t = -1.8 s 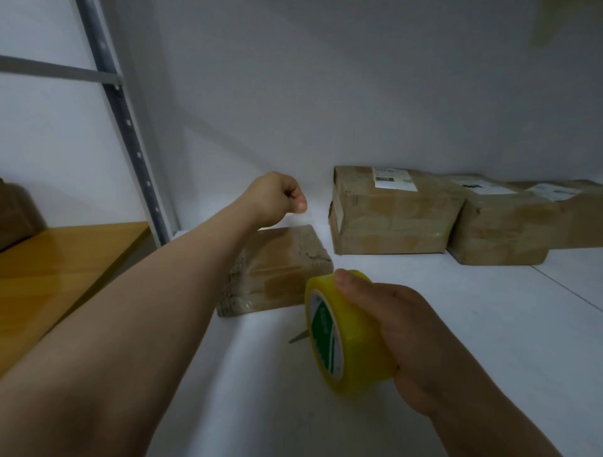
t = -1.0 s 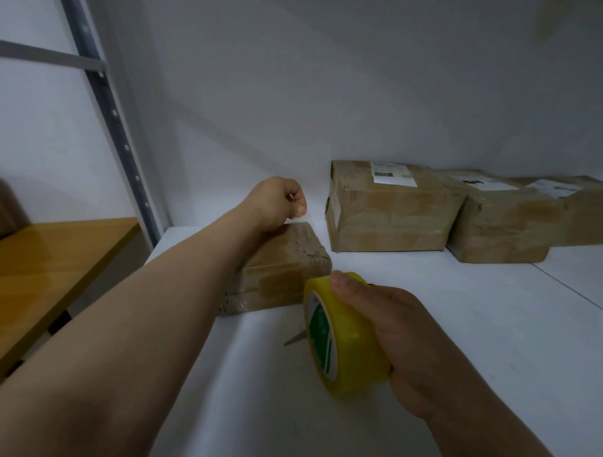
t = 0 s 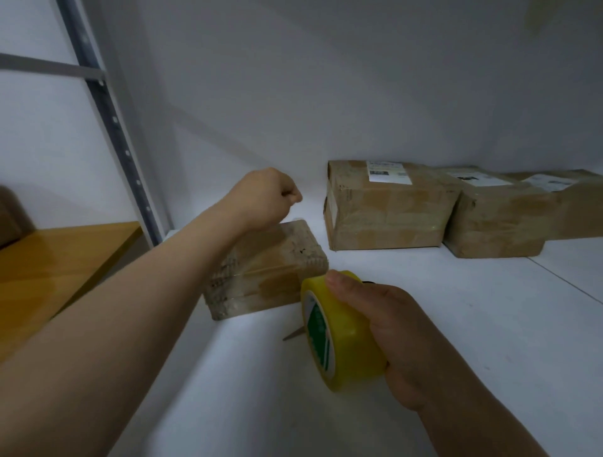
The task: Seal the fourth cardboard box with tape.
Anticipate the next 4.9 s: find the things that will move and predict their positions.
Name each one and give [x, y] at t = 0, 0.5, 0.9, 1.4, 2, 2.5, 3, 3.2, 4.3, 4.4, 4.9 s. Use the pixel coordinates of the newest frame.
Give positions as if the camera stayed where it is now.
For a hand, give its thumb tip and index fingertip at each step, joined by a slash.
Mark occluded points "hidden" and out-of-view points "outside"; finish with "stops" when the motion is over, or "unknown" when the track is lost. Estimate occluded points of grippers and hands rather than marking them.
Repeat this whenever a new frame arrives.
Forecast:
small cardboard box: [267, 268] [263, 276] [259, 276] [254, 285] [204, 282] [180, 301] [186, 293] [185, 287] [179, 319] [185, 319] [200, 322]
yellow tape roll: [342, 330] [338, 332] [339, 333] [339, 335] [284, 196] [277, 193] [314, 278] [322, 298] [291, 250] [300, 257] [290, 206]
left hand: [291, 192]/[295, 197] [316, 241]/[312, 222] [310, 208]/[299, 191] [291, 284]/[310, 222] [214, 261]/[221, 276] [304, 280]/[291, 214] [281, 268]/[279, 194] [280, 260]/[276, 209] [268, 302]/[239, 219] [267, 303]/[241, 222] [255, 290]/[272, 231]
right hand: [330, 284]/[308, 296] [325, 282]/[303, 299] [327, 284]/[304, 302] [329, 282]/[309, 296] [280, 159]/[271, 180] [274, 166]/[267, 183] [333, 239]/[305, 263] [325, 283]/[321, 284] [288, 193]/[282, 215] [298, 198]/[291, 221] [321, 183]/[302, 190]

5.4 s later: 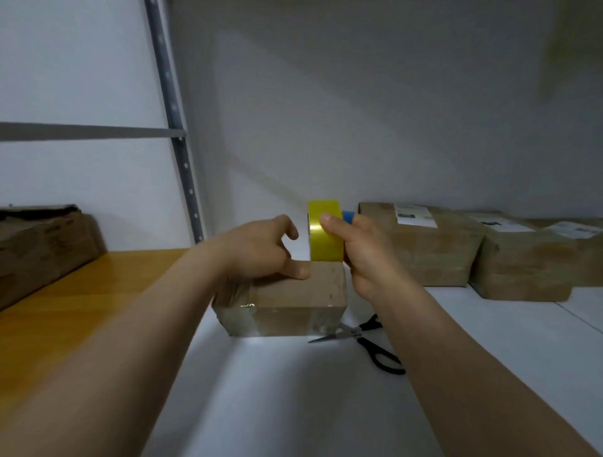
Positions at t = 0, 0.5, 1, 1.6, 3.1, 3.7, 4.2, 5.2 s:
small cardboard box: [281, 296] [292, 295] [285, 293] [289, 308] [303, 325] [296, 305] [296, 307] [294, 313]
yellow tape roll: [325, 232] [320, 239] [326, 218] [337, 213] [354, 215] [352, 224] [343, 231] [371, 306]
left hand: [311, 269]/[299, 236] [325, 322]/[320, 263] [306, 308]/[307, 273] [319, 312]/[314, 282] [335, 311]/[347, 271] [321, 292]/[322, 265] [313, 296]/[334, 256] [308, 294]/[316, 271]
right hand: [318, 214]/[316, 219] [314, 209]/[311, 229] [320, 192]/[322, 203] [332, 181]/[337, 196] [363, 168]/[344, 184] [354, 209]/[347, 206] [345, 217]/[342, 215] [392, 303]/[363, 294]

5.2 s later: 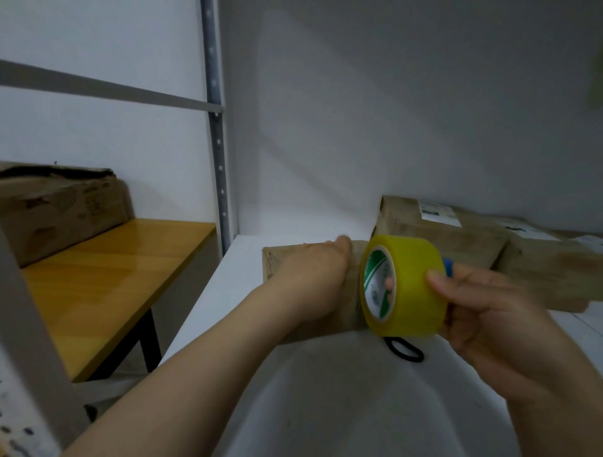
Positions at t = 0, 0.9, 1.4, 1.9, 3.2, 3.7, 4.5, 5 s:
small cardboard box: [318, 290] [318, 294] [305, 287] [293, 307] [298, 292] [298, 273] [311, 274] [311, 274]
yellow tape roll: [403, 286] [387, 314] [387, 263] [344, 249] [364, 365] [352, 334] [356, 338] [349, 340]
black-handled scissors: [400, 347] [400, 347] [400, 347] [400, 347] [400, 347] [396, 327] [456, 322] [445, 338]
left hand: [333, 273]/[342, 253] [352, 288]/[371, 235] [338, 271]/[359, 255] [320, 336]/[327, 256] [334, 314]/[358, 271] [332, 298]/[353, 265] [355, 280]/[340, 316] [360, 304]/[348, 302]
right hand: [427, 283]/[393, 276] [407, 305]/[378, 303] [397, 261]/[378, 245] [346, 226]/[335, 238] [367, 316]/[350, 331] [398, 331]/[396, 316] [449, 342]/[444, 320] [453, 336]/[425, 341]

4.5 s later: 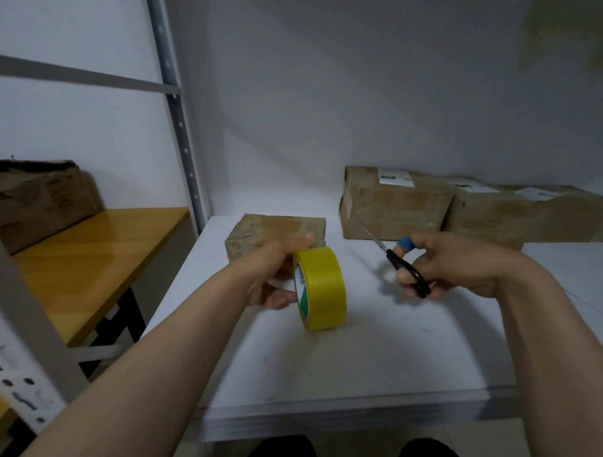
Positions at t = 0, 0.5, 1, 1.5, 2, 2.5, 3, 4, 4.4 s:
yellow tape roll: [320, 288] [313, 289] [306, 294] [306, 296] [300, 296] [286, 299] [265, 305] [279, 307] [270, 310]
black-handled scissors: [396, 259] [393, 266] [375, 260] [350, 256] [340, 253] [334, 254] [333, 258] [322, 253] [322, 266]
left hand: [314, 238]/[306, 272] [319, 257]/[312, 259] [307, 257]/[314, 264] [302, 258]/[309, 262] [296, 272]/[304, 269] [297, 269]/[307, 268] [289, 271]/[297, 260] [306, 277]/[312, 266] [286, 267]/[291, 267]
right hand: [395, 279]/[393, 264] [393, 271]/[378, 283] [370, 261]/[362, 275] [348, 264]/[347, 267] [341, 260]/[336, 275] [341, 261]/[335, 273] [343, 269]/[337, 275] [333, 272]/[323, 282] [337, 289]/[326, 288]

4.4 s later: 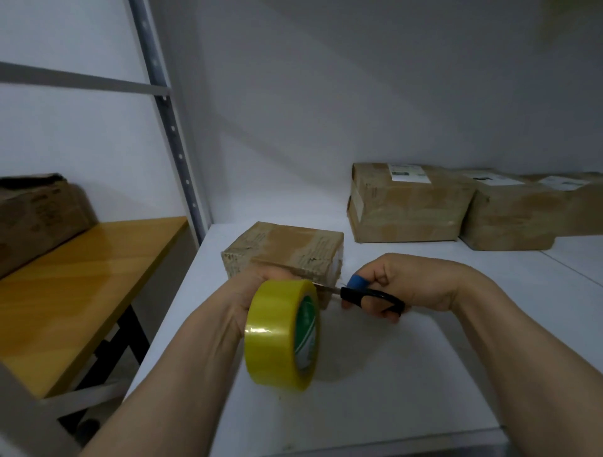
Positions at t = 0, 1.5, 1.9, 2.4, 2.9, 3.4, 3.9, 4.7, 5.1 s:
small cardboard box: [285, 256] [285, 256] [285, 256] [285, 256] [285, 256] [285, 256] [285, 256] [314, 270] [315, 267]
yellow tape roll: [282, 334] [305, 346] [260, 340] [270, 333] [272, 341] [263, 325] [320, 280] [444, 295] [444, 295]
black-handled scissors: [349, 295] [344, 346] [347, 339] stops
left hand: [297, 282]/[303, 282] [298, 279]/[308, 286] [255, 267]/[269, 276] [265, 272]/[274, 275] [271, 269]/[284, 266] [297, 307]/[221, 238] [395, 337]/[287, 199] [295, 302]/[284, 237] [295, 296]/[267, 239]
right hand: [357, 306]/[344, 305] [372, 332]/[334, 320] [298, 260]/[308, 267] [298, 265]/[304, 258] [262, 276]/[279, 272] [273, 283]/[276, 297] [332, 244]/[325, 266] [345, 285]/[337, 246] [339, 246]/[364, 225]

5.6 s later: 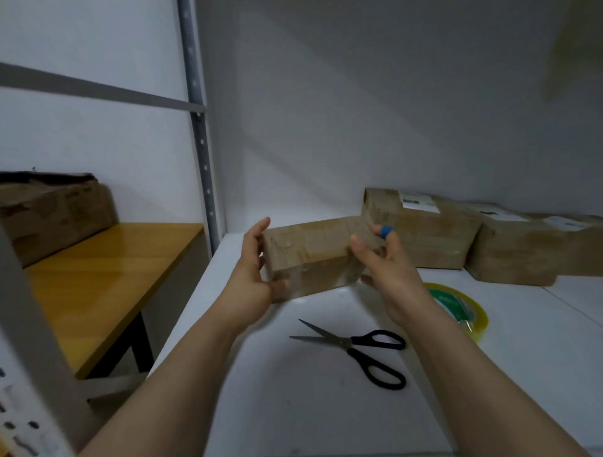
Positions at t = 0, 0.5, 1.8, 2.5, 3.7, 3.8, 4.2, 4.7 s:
small cardboard box: [318, 256] [305, 259] [316, 270] [328, 287] stops
yellow tape roll: [449, 315] [449, 315] [445, 282] [399, 255] [430, 289] [437, 297] [445, 295] [433, 311]
left hand: [289, 288]/[271, 222] [271, 273]/[262, 222] [298, 211]/[269, 227] [369, 249]/[380, 223] [421, 230]/[420, 223] [421, 242]/[416, 230] [398, 229]/[404, 231] [403, 255]/[392, 238]
right hand: [348, 230]/[362, 224] [336, 255]/[349, 236] [439, 265]/[457, 277] [448, 266]/[403, 218] [442, 297]/[399, 258] [442, 307]/[408, 270] [457, 307]/[410, 259] [439, 321]/[397, 237]

